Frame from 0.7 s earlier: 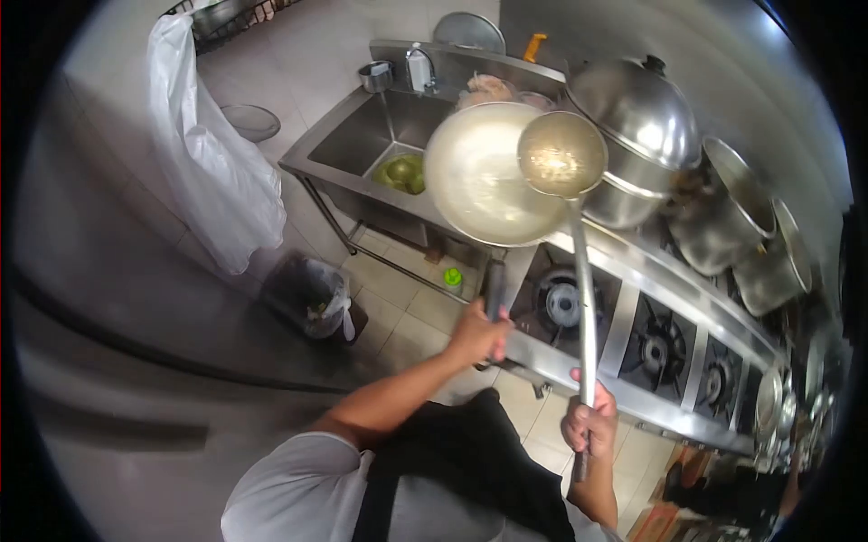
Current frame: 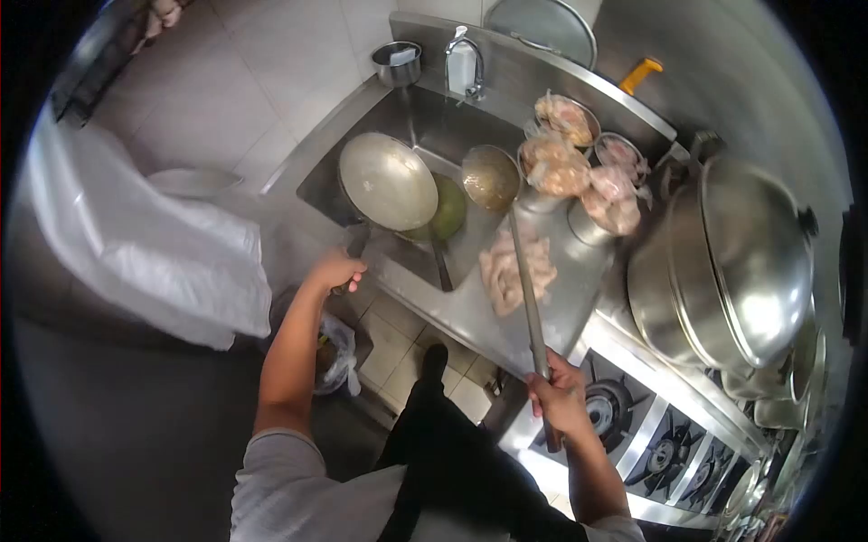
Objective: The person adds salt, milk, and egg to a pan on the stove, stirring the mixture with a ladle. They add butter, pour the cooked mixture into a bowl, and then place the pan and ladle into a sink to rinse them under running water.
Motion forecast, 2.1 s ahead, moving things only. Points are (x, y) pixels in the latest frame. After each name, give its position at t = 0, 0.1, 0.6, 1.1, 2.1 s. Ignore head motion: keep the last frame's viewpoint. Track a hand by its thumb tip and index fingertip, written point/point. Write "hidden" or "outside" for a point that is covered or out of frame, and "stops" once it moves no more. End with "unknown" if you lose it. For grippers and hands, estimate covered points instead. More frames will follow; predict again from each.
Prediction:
frying pan with black handle: (388, 183) (398, 173) (417, 170) (420, 187) (422, 193)
long metal ladle: (519, 257) (489, 216) (453, 150) (452, 156) (418, 190)
left hand: (363, 265)/(357, 268) (369, 239)/(363, 242) (370, 212)/(366, 213) (347, 213)/(349, 207) (350, 217)/(349, 209)
right hand: (532, 375)/(529, 348) (503, 312)/(501, 290) (446, 204)/(454, 196) (450, 195)/(455, 198) (424, 259)/(441, 240)

